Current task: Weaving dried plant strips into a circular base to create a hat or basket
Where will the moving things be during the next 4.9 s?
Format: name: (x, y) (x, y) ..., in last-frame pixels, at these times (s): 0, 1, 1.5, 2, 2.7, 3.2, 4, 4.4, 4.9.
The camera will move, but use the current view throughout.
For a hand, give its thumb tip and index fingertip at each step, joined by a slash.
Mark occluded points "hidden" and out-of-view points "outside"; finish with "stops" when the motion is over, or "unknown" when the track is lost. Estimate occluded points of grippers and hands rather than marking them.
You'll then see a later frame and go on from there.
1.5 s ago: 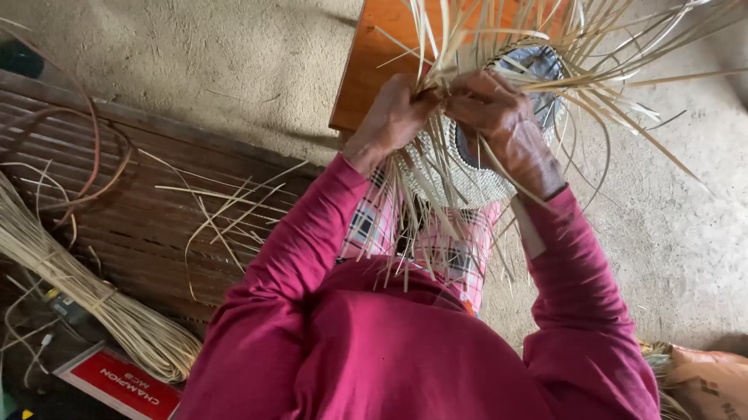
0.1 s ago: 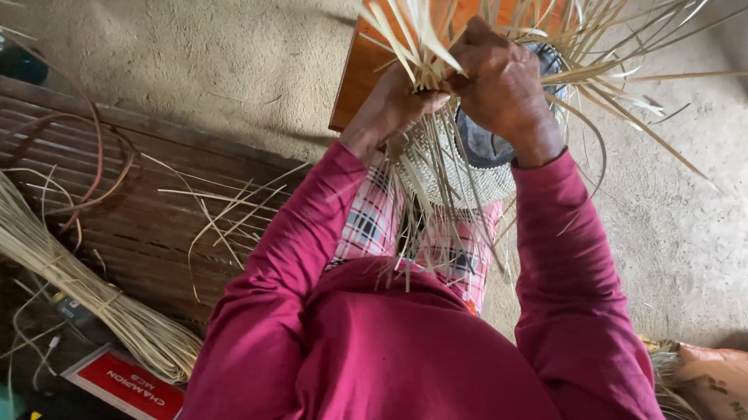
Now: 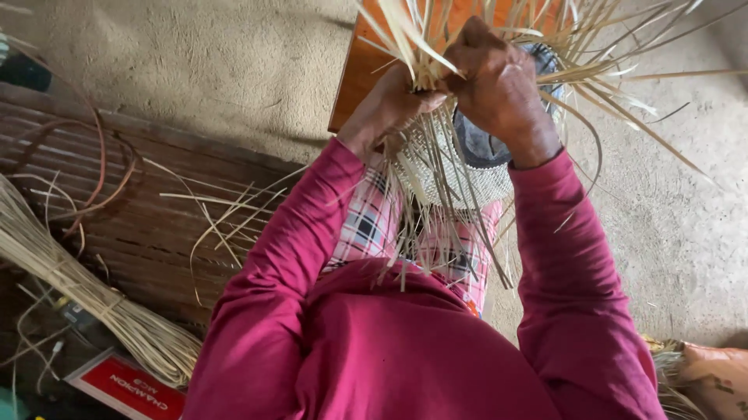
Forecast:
partly woven straw hat on a round mold: (477, 126) (479, 126) (494, 125) (496, 125) (500, 130) (505, 128) (492, 128) (489, 125) (487, 125)
left hand: (444, 98)/(450, 90) (449, 97)/(444, 81) (454, 96)/(453, 87) (455, 94)/(443, 91) (468, 97)/(468, 85) (467, 96)/(471, 89) (455, 100)/(463, 76) (412, 107)/(420, 81) (396, 133)/(371, 144)
right hand: (448, 71)/(450, 73) (462, 68)/(465, 74) (487, 136)/(479, 126) (495, 112)/(495, 122) (485, 87)/(482, 79) (489, 86)/(486, 81) (380, 166)/(368, 153) (391, 169)/(379, 161) (390, 171)/(373, 170)

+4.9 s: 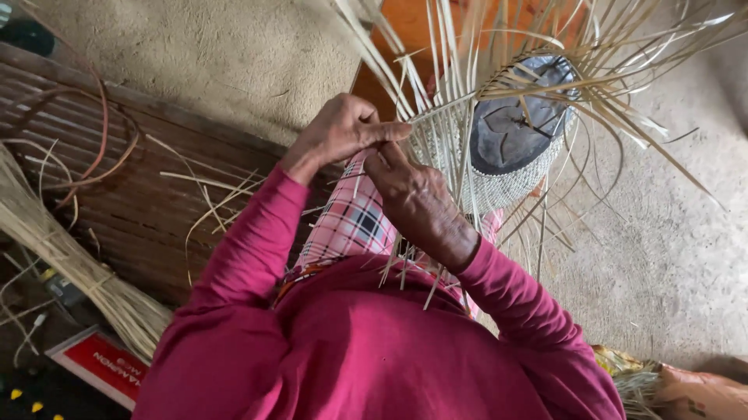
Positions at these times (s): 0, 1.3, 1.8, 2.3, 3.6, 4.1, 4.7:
left hand: (399, 131)/(372, 140) (398, 130)/(394, 140) (401, 140)/(399, 132) (400, 123)/(397, 138) (412, 119)/(410, 127) (413, 117)/(418, 108) (409, 121)/(412, 131)
right hand: (391, 168)/(373, 166) (567, 32)/outside (394, 113)/(403, 116) (406, 115)/(413, 125) (419, 117)/(422, 118) (421, 89)/(411, 82) (424, 114)/(425, 112)

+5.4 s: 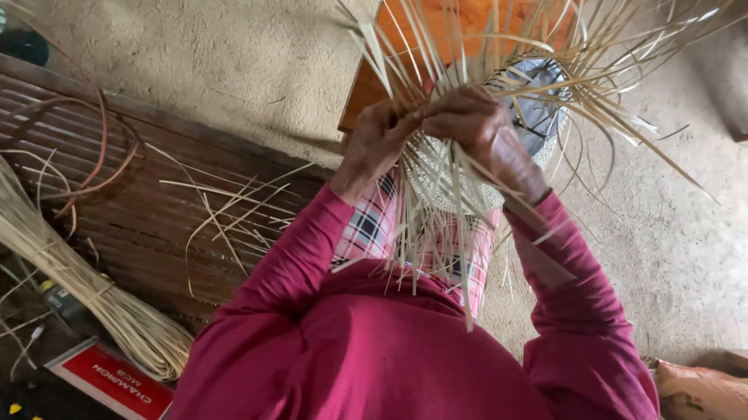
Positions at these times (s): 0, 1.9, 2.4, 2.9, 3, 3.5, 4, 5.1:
left hand: (418, 117)/(417, 129) (425, 111)/(430, 109) (431, 117)/(429, 115) (438, 105)/(432, 116) (430, 102)/(431, 116) (420, 109)/(434, 93) (430, 109)/(440, 94) (432, 104)/(437, 96)
right hand: (421, 121)/(428, 129) (430, 100)/(444, 106) (441, 95)/(448, 107) (449, 93)/(449, 99) (443, 117)/(446, 121) (438, 98)/(450, 81) (446, 88)/(464, 89) (450, 94)/(447, 107)

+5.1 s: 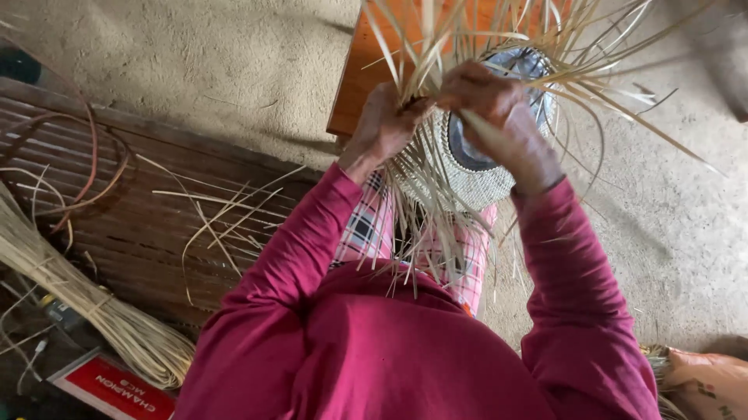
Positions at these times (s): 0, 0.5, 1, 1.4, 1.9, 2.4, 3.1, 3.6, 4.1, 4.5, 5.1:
partly woven straw hat on a round mold: (472, 128) (474, 130) (474, 130) (469, 127) (473, 130) (485, 123) (499, 122) (502, 122) (499, 124) (503, 125) (489, 136)
left hand: (426, 102)/(431, 93) (427, 103)/(429, 110) (441, 99)/(445, 87) (441, 100)/(440, 76) (445, 99)/(445, 96) (446, 96)/(449, 90) (453, 97)/(445, 108) (461, 97)/(461, 91) (467, 92)/(457, 94) (458, 94)/(458, 67) (449, 108)/(456, 81)
right hand: (443, 91)/(441, 104) (443, 86)/(436, 82) (455, 71)/(458, 70) (453, 80)/(454, 94) (457, 75)/(460, 80) (468, 144)/(464, 134) (507, 108)/(500, 117) (519, 93)/(498, 86) (482, 85)/(481, 83) (490, 75)/(488, 87) (375, 186)/(364, 174)

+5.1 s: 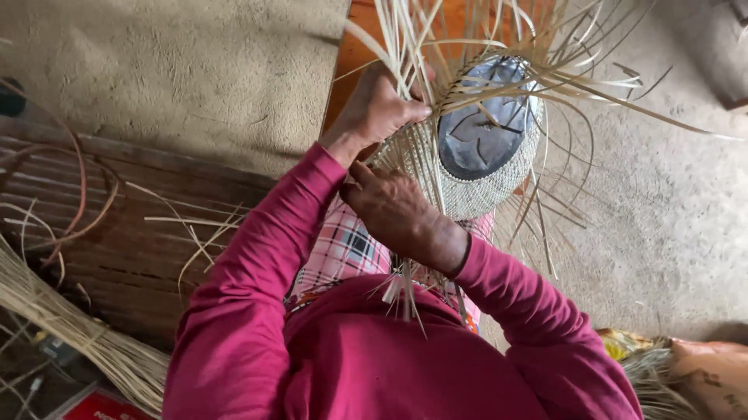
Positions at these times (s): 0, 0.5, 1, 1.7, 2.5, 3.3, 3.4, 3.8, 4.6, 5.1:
partly woven straw hat on a round mold: (465, 135) (458, 133) (467, 137) (451, 142) (449, 142) (458, 135) (456, 135) (462, 138) (457, 133) (464, 137)
left hand: (425, 109)/(429, 83) (413, 158)/(395, 117) (386, 134)/(385, 144) (369, 157)/(355, 182) (364, 160)/(367, 167) (365, 162)/(372, 167) (368, 160)/(378, 168) (373, 169)/(379, 153) (372, 140)/(371, 147) (378, 148)/(386, 142)
right hand: (355, 192)/(344, 180) (389, 213)/(370, 213) (379, 196)/(353, 199) (432, 147)/(404, 138) (490, 52)/(527, 4) (371, 151)/(373, 155) (373, 161)/(378, 160) (377, 137)/(376, 138) (375, 134)/(388, 148) (396, 118)/(374, 125)

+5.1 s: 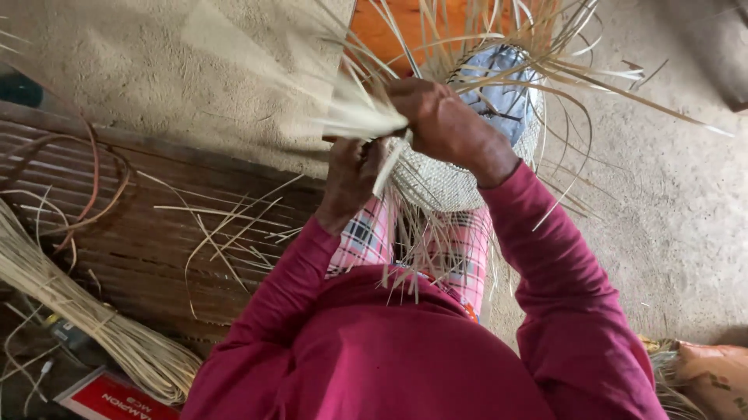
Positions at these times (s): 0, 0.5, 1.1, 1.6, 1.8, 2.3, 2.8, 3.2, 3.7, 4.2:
left hand: (382, 140)/(390, 134) (385, 132)/(390, 122) (387, 122)/(396, 119) (362, 132)/(392, 99) (382, 115)/(390, 119) (396, 117)/(395, 121) (398, 118)/(401, 107) (405, 112)/(414, 92) (405, 110)/(393, 85) (409, 105)/(412, 95)
right hand: (401, 110)/(379, 116) (388, 111)/(400, 102) (406, 107)/(422, 105) (390, 95)/(394, 84) (396, 104)/(405, 121) (401, 110)/(400, 93) (398, 101)/(399, 90) (407, 91)/(413, 101) (412, 101)/(420, 110) (413, 92)/(412, 87)

